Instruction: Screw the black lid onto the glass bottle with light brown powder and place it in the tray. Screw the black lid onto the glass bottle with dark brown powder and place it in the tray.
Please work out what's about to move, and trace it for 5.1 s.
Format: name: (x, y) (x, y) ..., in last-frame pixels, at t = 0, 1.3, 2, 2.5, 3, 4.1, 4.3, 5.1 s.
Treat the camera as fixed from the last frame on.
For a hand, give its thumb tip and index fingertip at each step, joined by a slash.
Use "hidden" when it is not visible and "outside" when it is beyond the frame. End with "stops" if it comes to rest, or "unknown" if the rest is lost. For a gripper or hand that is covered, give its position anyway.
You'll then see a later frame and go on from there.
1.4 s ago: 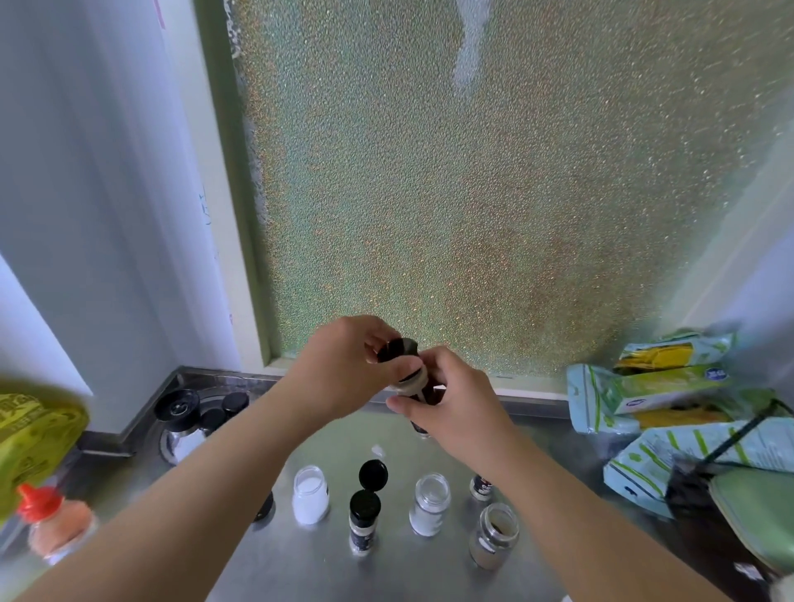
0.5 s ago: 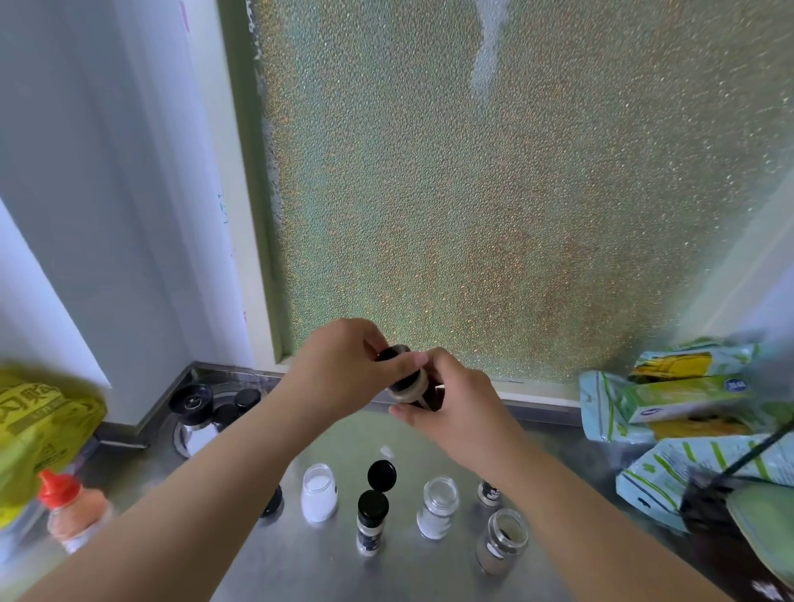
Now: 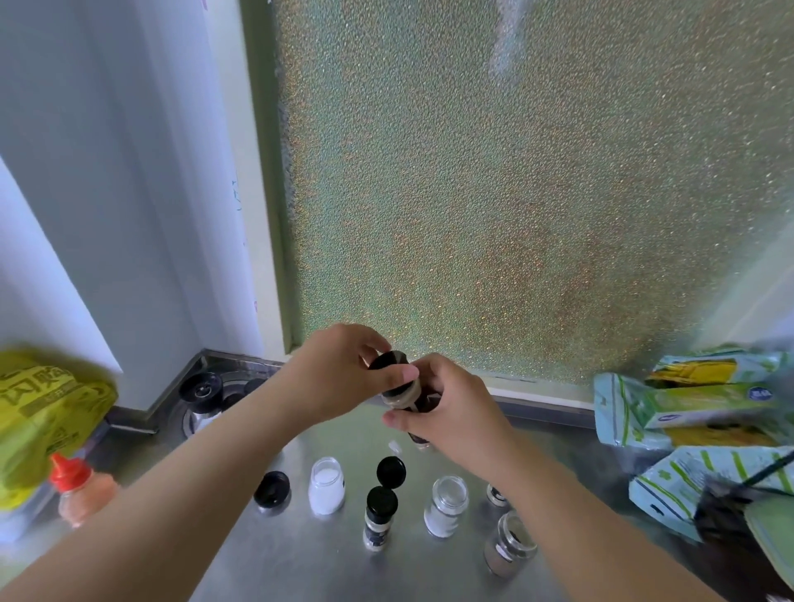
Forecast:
black-lidded spice bottle with light brown powder: (404, 395) (268, 377) stops
black-lidded spice bottle with dark brown powder: (498, 495) (498, 495) (498, 495) (498, 495) (498, 487) (498, 487) (499, 483) (480, 372)
left hand: (416, 367)/(397, 356) (212, 397)/(217, 379) (399, 400)/(406, 379) (510, 464)/(512, 437) (517, 470)/(513, 448) (484, 450)/(503, 436) (482, 452)/(494, 435) (489, 398)/(497, 373)
right hand: (384, 420)/(402, 386) (270, 380)/(260, 374) (431, 431)/(431, 401) (530, 455)/(542, 490) (528, 455)/(524, 439) (501, 479)/(501, 448) (503, 472)/(503, 442) (507, 375)/(492, 336)

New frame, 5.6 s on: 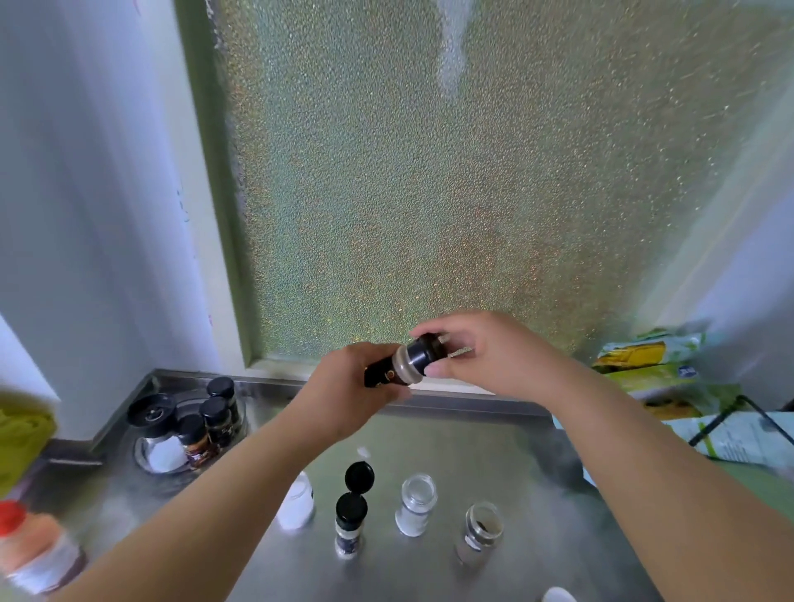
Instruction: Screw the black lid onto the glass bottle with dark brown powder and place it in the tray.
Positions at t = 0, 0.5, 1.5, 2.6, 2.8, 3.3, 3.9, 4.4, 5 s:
black-lidded spice bottle with dark brown powder: (404, 361) (386, 369) (340, 385) (311, 386) (271, 403) (174, 362) (187, 379) (193, 403) (191, 402)
left hand: (405, 390)/(417, 359) (385, 395)/(396, 359) (342, 409)/(351, 369) (321, 414)/(321, 375) (281, 431)/(281, 387) (123, 427)/(123, 397) (123, 406)/(125, 380) (135, 421)/(137, 395) (274, 482)/(279, 449)
right hand: (423, 369)/(405, 335) (406, 387)/(389, 340) (362, 389)/(353, 363) (316, 392)/(310, 359) (268, 415)/(268, 374) (168, 361)/(170, 332) (174, 381)/(174, 365) (183, 404)/(178, 375) (305, 453)/(304, 428)

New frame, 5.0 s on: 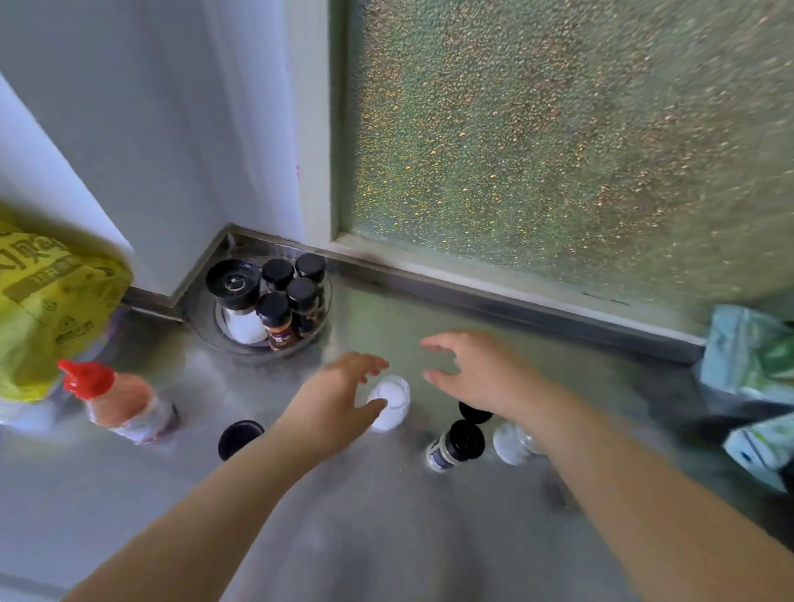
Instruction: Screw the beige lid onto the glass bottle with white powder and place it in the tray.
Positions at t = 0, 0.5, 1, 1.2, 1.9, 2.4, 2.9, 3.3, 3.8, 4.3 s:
beige lid: hidden (661, 581) (661, 581) (661, 581) (675, 467) (457, 392) (427, 372) (411, 370) (427, 366) (418, 371)
rounded glass bottle with white powder: (388, 403) (388, 403) (388, 403) (388, 403) (388, 403) (388, 403) (391, 399) (378, 390) (390, 387) (379, 387)
left hand: (386, 396)/(391, 358) (539, 453)/(544, 420) (608, 508)/(623, 473) (647, 549)/(659, 522) (622, 515)/(627, 485) (384, 437)/(384, 409) (402, 423)/(387, 374) (406, 417)/(394, 362) (416, 412)/(410, 339) (408, 415)/(387, 336)
right hand: (421, 369)/(416, 335) (583, 451)/(572, 415) (670, 531)/(667, 484) (687, 594)/(689, 536) (659, 500)/(673, 445) (447, 423)/(452, 378) (420, 392)/(415, 351) (410, 396)/(390, 351) (412, 409)/(398, 356) (403, 415)/(383, 318)

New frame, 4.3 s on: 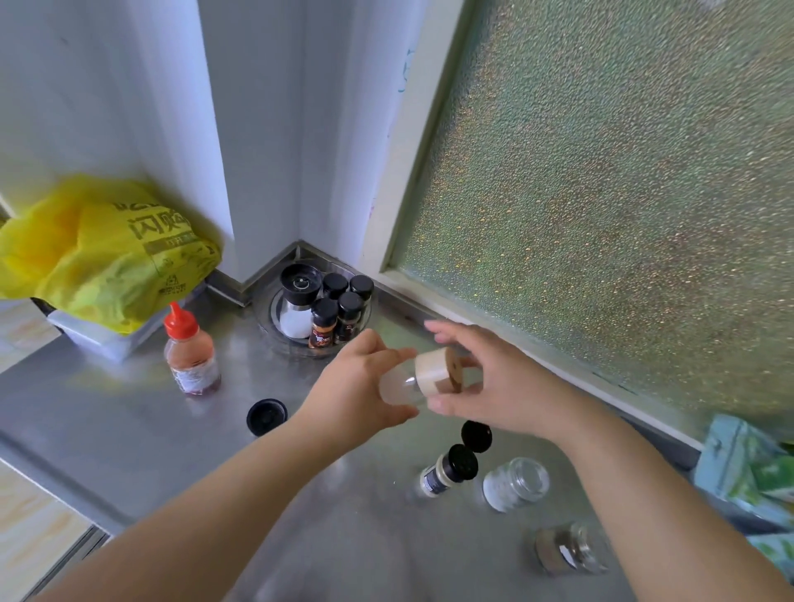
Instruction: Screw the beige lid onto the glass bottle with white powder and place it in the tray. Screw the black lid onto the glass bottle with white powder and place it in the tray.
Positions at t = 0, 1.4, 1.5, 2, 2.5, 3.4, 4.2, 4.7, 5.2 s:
beige lid: (438, 372) (309, 257) (302, 244) (293, 215) (283, 264) (284, 277) stops
rounded glass bottle with white powder: (402, 384) (289, 286) (282, 271) (283, 244) (280, 293) (283, 305) stops
left hand: (420, 411)/(418, 344) (316, 304)/(298, 258) (308, 289)/(293, 237) (265, 240)/(255, 211) (259, 254)/(255, 227) (418, 447)/(426, 408) (462, 496)/(468, 463) (470, 489)/(467, 441) (467, 473)/(466, 436)
right hand: (421, 399)/(420, 326) (283, 269)/(299, 239) (274, 256)/(295, 224) (281, 229)/(285, 198) (284, 267)/(291, 271) (467, 424)/(467, 392) (485, 502)/(459, 464) (487, 499)/(454, 467) (436, 491)/(446, 472)

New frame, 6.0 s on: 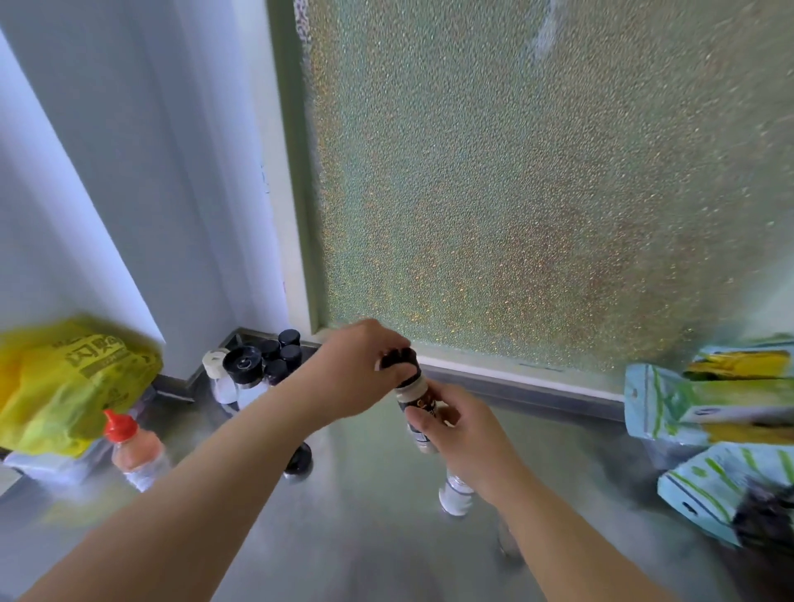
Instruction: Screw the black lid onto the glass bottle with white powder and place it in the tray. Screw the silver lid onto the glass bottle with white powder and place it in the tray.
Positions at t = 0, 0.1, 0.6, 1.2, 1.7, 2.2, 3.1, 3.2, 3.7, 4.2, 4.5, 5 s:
black-lidded spice bottle with whitish powder: (416, 400) (417, 397) (421, 398) (412, 397) (404, 404) (378, 416) (216, 311) (217, 309) (231, 339) (244, 345) stops
left hand: (411, 362)/(412, 347) (401, 369)/(427, 332) (414, 364)/(433, 324) (423, 340)/(395, 349) (401, 363)/(395, 348) (383, 375)/(377, 361) (224, 305)/(217, 284) (226, 305)/(220, 285) (238, 348)/(235, 330) (216, 341)/(220, 323) (222, 431)/(228, 402) (222, 501)/(223, 469)
right hand: (404, 412)/(403, 398) (405, 408)/(401, 399) (408, 410)/(404, 397) (401, 412)/(405, 386) (392, 408)/(394, 400) (366, 418)/(368, 419) (245, 331)/(249, 313) (242, 318)/(245, 304) (254, 337)/(252, 328) (259, 362)/(255, 353) (279, 447)/(286, 416) (274, 466)/(282, 427)

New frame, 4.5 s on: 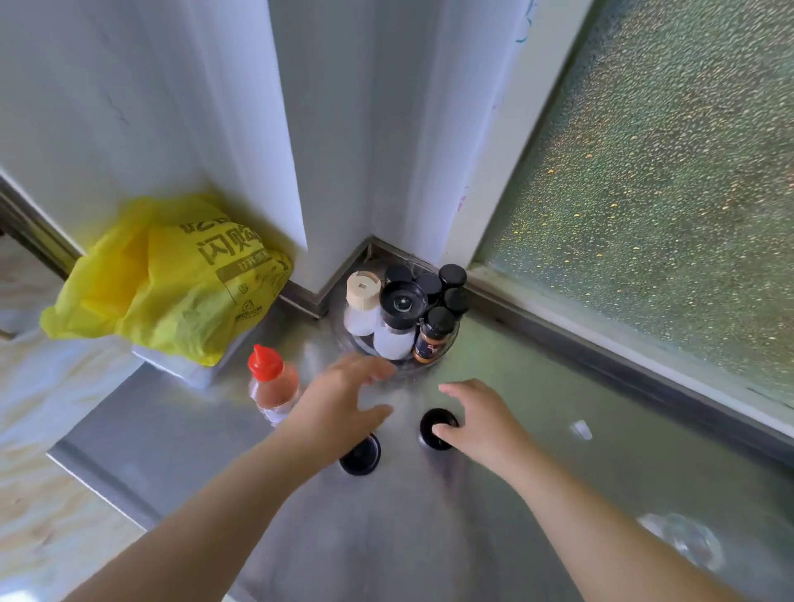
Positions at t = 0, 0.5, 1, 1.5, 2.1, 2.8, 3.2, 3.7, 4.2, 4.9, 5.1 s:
silver lid with black inside: (438, 428) (440, 430) (681, 554) (722, 553) (747, 553) (714, 531) (701, 511) (701, 499) (687, 494) (640, 481) (638, 462)
clear glass jar with white powder: (680, 541) (680, 541) (675, 540) (670, 539) (702, 546) (662, 523) (646, 502) (644, 490) (629, 483) (586, 472) (582, 460)
left hand: (388, 404)/(396, 365) (370, 477)/(370, 435) (615, 557)/(622, 504) (693, 587)/(679, 519) outside/(746, 516) (706, 583)/(700, 479) (687, 558)/(680, 455) (696, 551)/(687, 446) (677, 544)/(666, 441) (637, 531)/(627, 432) (637, 519)/(639, 435)
right hand: (434, 423)/(438, 381) (426, 444)/(434, 394) (661, 576)/(694, 531) (722, 584)/(720, 507) (741, 595)/(726, 531) (713, 506)/(705, 520) (697, 508)/(702, 514) (734, 518)/(695, 498) (692, 569)/(664, 441) (650, 500)/(628, 451) (613, 512)/(613, 427)

